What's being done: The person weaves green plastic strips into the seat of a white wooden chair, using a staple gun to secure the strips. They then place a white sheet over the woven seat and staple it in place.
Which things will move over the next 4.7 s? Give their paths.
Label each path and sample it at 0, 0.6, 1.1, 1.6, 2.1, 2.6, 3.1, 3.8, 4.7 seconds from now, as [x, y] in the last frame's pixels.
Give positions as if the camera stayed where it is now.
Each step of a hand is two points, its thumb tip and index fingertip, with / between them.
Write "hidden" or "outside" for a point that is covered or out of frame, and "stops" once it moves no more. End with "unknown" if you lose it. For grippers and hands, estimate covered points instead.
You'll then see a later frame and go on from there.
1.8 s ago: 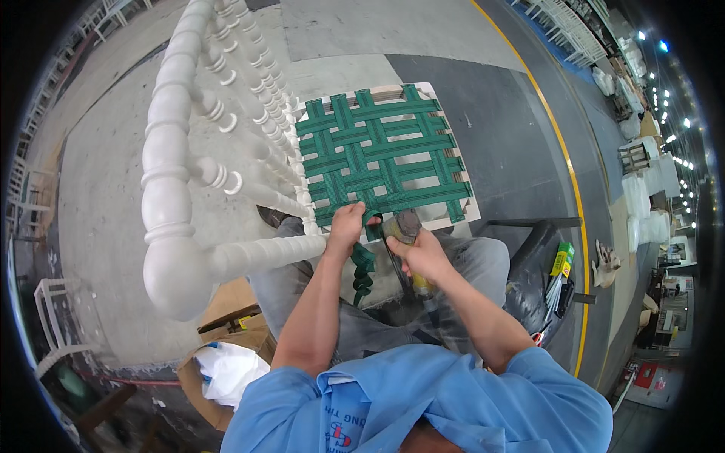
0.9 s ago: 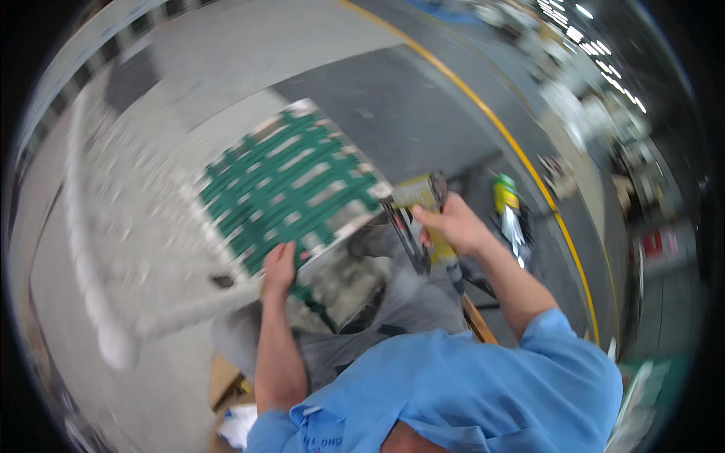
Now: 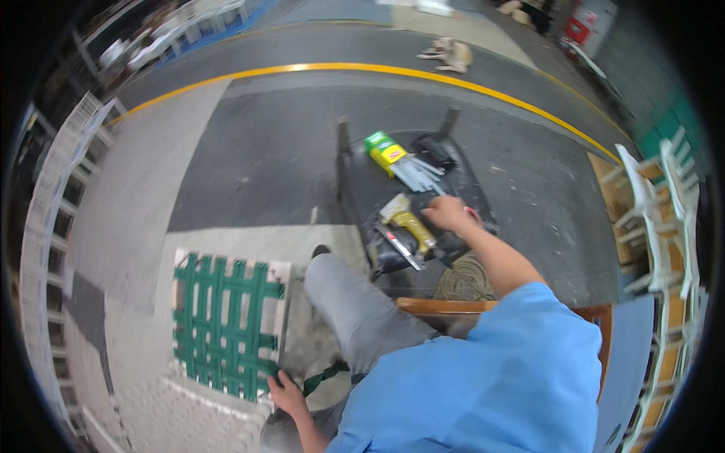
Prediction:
red and white handled scissors: [464, 211] [464, 202] [284, 340] [278, 352] [363, 239] [445, 220] stops
long green webbing strip: [312, 383] [290, 391] [284, 404] [283, 409] [288, 377] [298, 364] [303, 367] [245, 368] [272, 393]
white wooden chair with green woven seat: [215, 357] [215, 357] [215, 357] [215, 357] [215, 357] [215, 357] [223, 374] [224, 382] [224, 382]
left hand: [280, 371]/[272, 375] [254, 384]/[259, 376] [246, 391]/[251, 383] [247, 394]/[251, 387] [280, 370]/[275, 361] [293, 361]/[288, 357] [309, 374]/[305, 372] [227, 366]/[227, 361] [239, 389]/[227, 382]
right hand: [425, 213]/[431, 209] [456, 203]/[459, 184] [300, 341]/[277, 333] [290, 348]/[277, 347] [353, 248]/[365, 226] [431, 207]/[434, 193] [274, 285]/[288, 277] [256, 382]/[226, 347] [297, 392]/[260, 366]

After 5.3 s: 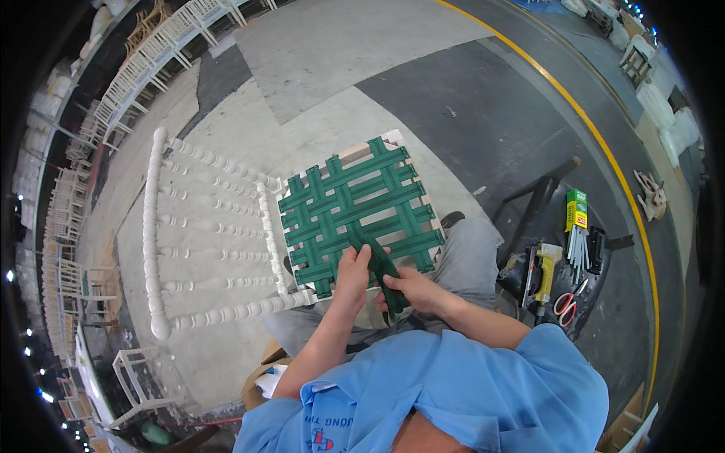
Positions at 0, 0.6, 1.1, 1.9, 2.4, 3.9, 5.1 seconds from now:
long green webbing strip: [381, 270] [397, 268] [403, 256] [389, 248] [388, 251] [383, 233] [384, 234]
left hand: [369, 246]/[375, 245] [382, 236]/[385, 232] [387, 232]/[389, 229] [354, 187]/[364, 182] [347, 186]/[357, 177] [356, 167]/[356, 166] [363, 171]/[356, 160]
right hand: [384, 276]/[375, 283] [403, 254]/[406, 240] [384, 223]/[387, 226] [374, 184]/[372, 182] [369, 178]/[369, 177] [367, 169]/[369, 166] [362, 148]/[362, 149]

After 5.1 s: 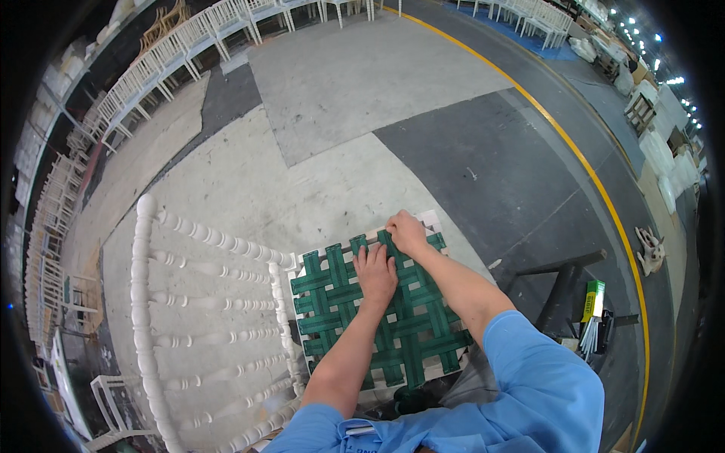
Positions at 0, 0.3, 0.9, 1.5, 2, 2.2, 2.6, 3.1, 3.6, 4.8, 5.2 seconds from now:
yellow pneumatic staple gun: [569, 345] [567, 350] [564, 358] [560, 367] [525, 312] [437, 255] [406, 241] [403, 244] [402, 246] [555, 312] [561, 366]
long green webbing strip: [408, 328] [406, 326] [406, 328] [409, 331] [408, 334] [406, 337] [407, 338] [407, 337] [405, 338] [402, 364] [402, 364]
left hand: [391, 257]/[384, 243] [393, 252]/[382, 233] [388, 252]/[375, 232] [393, 248]/[380, 228] [395, 248]/[382, 227] [392, 249]/[380, 229] [393, 249]/[382, 230] [390, 247]/[381, 231] [386, 249]/[379, 239] [361, 239]/[359, 232] [384, 371]/[389, 372]
right hand: [390, 227]/[388, 227] [385, 227]/[386, 226] [527, 262]/[525, 264] [555, 362]/[564, 354] [519, 296]/[517, 281] [421, 234]/[428, 236] [387, 223]/[393, 228] [383, 227]/[391, 231] [379, 230]/[386, 235] [548, 300]/[550, 296] [571, 349]/[568, 351]

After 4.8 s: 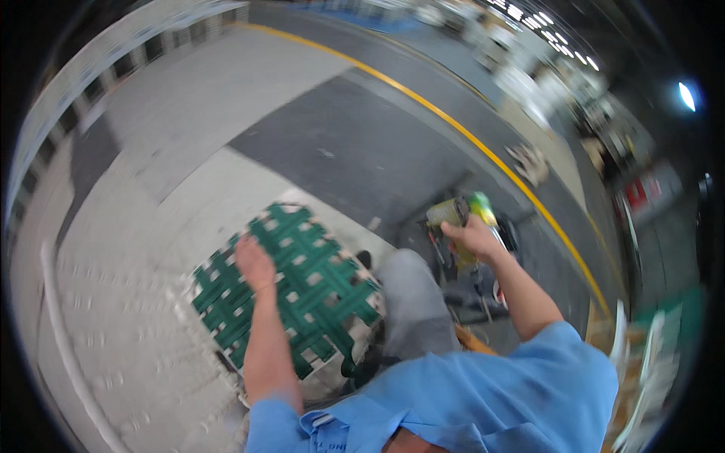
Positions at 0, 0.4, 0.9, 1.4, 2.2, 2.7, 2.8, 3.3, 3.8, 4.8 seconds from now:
yellow pneumatic staple gun: [453, 236] [488, 284] [485, 291] [485, 291] [485, 291] [485, 291] [485, 291] [485, 291] [485, 291] [491, 290]
long green webbing strip: [335, 333] [335, 333] [335, 333] [335, 333] [351, 343] [344, 333] [343, 336] [341, 337] [350, 353] [325, 324]
left hand: [253, 239]/[250, 234] [326, 354]/[331, 354] [315, 335]/[323, 333] [310, 321]/[313, 319] [380, 367]/[378, 371] [344, 349]/[353, 348] [335, 346]/[346, 344] [328, 334]/[343, 326] [317, 328]/[326, 319] [314, 300]/[323, 294]
right hand: [440, 226]/[442, 224] [489, 264]/[487, 268] [483, 261]/[486, 261] [457, 264]/[454, 258] [329, 332]/[329, 340] [340, 337]/[346, 338] [341, 342]/[345, 343] [332, 339]/[334, 334] [335, 322]/[336, 316] [487, 290]/[494, 280]

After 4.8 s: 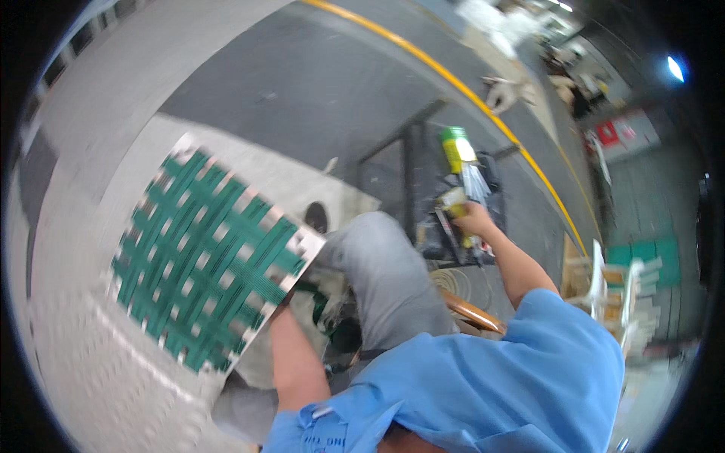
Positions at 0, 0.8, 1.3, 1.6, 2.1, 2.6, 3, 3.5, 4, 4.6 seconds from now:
yellow pneumatic staple gun: [460, 222] [323, 298] [317, 302] [316, 305] [311, 315] [348, 299] [347, 305] [318, 304] [311, 306] [300, 320]
long green webbing strip: [270, 292] [288, 278] [291, 277] [291, 277] [287, 273] [295, 303] [312, 327] [269, 318] stops
left hand: [252, 264]/[260, 255] [250, 263]/[255, 254] [253, 263]/[257, 255] [255, 262]/[258, 255] [256, 261]/[259, 256] [288, 299]/[285, 294] [313, 324]/[315, 319] [243, 271]/[255, 268] stops
right hand: [456, 223]/[462, 210] [297, 301]/[303, 292] [296, 300]/[303, 295] [295, 304]/[301, 296] [291, 315]/[294, 303] [321, 277]/[323, 274] [319, 291]/[321, 286] [294, 297]/[302, 291] [292, 299]/[299, 289] [285, 310]/[294, 297]

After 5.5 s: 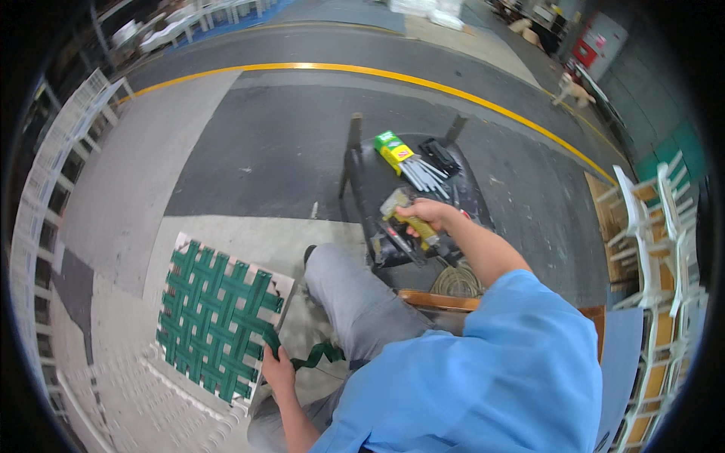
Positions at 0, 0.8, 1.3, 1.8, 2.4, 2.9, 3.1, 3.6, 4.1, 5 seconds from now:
red and white handled scissors: hidden [460, 223] [283, 301] [276, 318] [415, 216] [442, 225] stops
long green webbing strip: [304, 360] [284, 370] [269, 369] [268, 374] [265, 368] [249, 354] [247, 332] [236, 337] [221, 330] [280, 342]
left hand: [280, 346]/[268, 339] [249, 351]/[258, 345] [230, 343]/[240, 338] [236, 349]/[243, 346] [221, 354]/[227, 347] [224, 336]/[227, 319] [233, 332]/[228, 314] [311, 348]/[303, 346] [306, 329]/[276, 326] [312, 361]/[314, 347]
right hand: [393, 211]/[398, 221] [459, 222]/[462, 203] [307, 312]/[285, 289] [287, 316]/[272, 318] [405, 217]/[419, 205] [326, 274]/[311, 249] [240, 345]/[220, 323] [193, 322]/[182, 312] [197, 279]/[192, 271] [236, 305]/[235, 331]

